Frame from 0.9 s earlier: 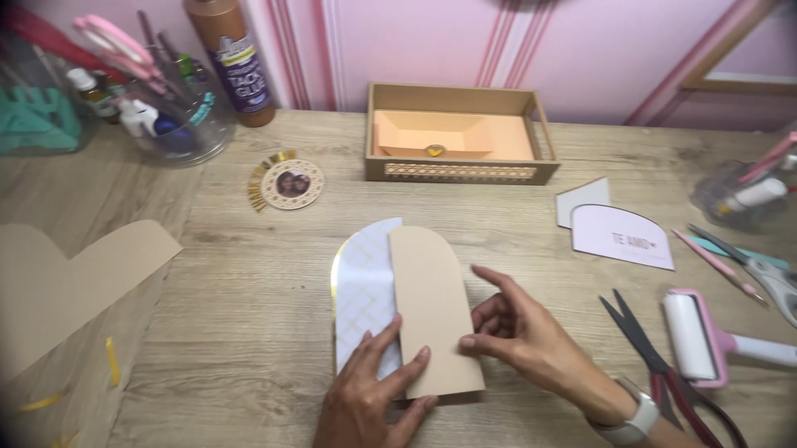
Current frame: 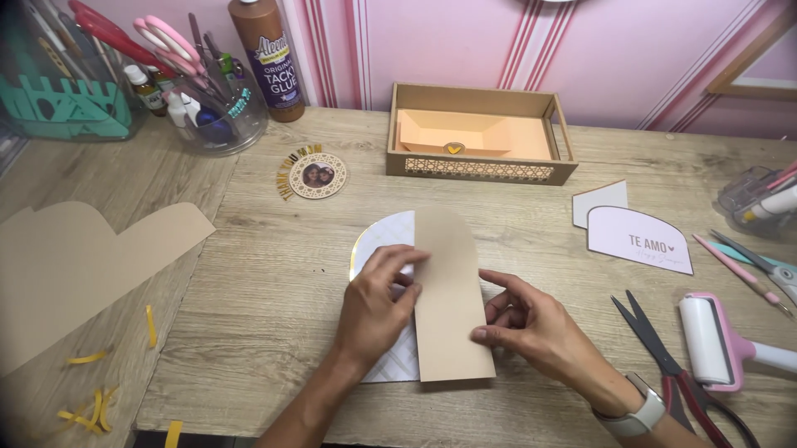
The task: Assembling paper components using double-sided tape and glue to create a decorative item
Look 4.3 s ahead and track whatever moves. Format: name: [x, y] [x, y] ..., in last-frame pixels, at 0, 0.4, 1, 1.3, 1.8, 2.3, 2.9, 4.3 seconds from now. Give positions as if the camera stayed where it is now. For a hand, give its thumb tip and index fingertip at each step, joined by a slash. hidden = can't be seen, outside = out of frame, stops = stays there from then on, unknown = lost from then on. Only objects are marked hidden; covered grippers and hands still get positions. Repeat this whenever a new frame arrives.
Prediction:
tan arched cardstock panel: [450, 296] [447, 297] [449, 298] [449, 293] [447, 285] [447, 279] [450, 271] [459, 263]
grey slanted paper pocket with gold edge: [598, 200] [598, 200] [598, 200] [607, 199] [480, 339] [455, 333] [453, 328] [460, 323]
left hand: [417, 286]/[426, 256] [425, 292]/[427, 264] [427, 300]/[426, 261] [426, 299]/[423, 256] [428, 302]/[425, 260] [433, 315]/[426, 261] [429, 303]/[424, 251] [428, 317]/[404, 231]
right hand: [474, 336]/[477, 273] [482, 327]/[483, 272] [593, 208]/[625, 180] [620, 183]/[656, 164] [492, 293]/[495, 257] [462, 301]/[475, 267] [475, 322]/[486, 306] [485, 319]/[494, 318]

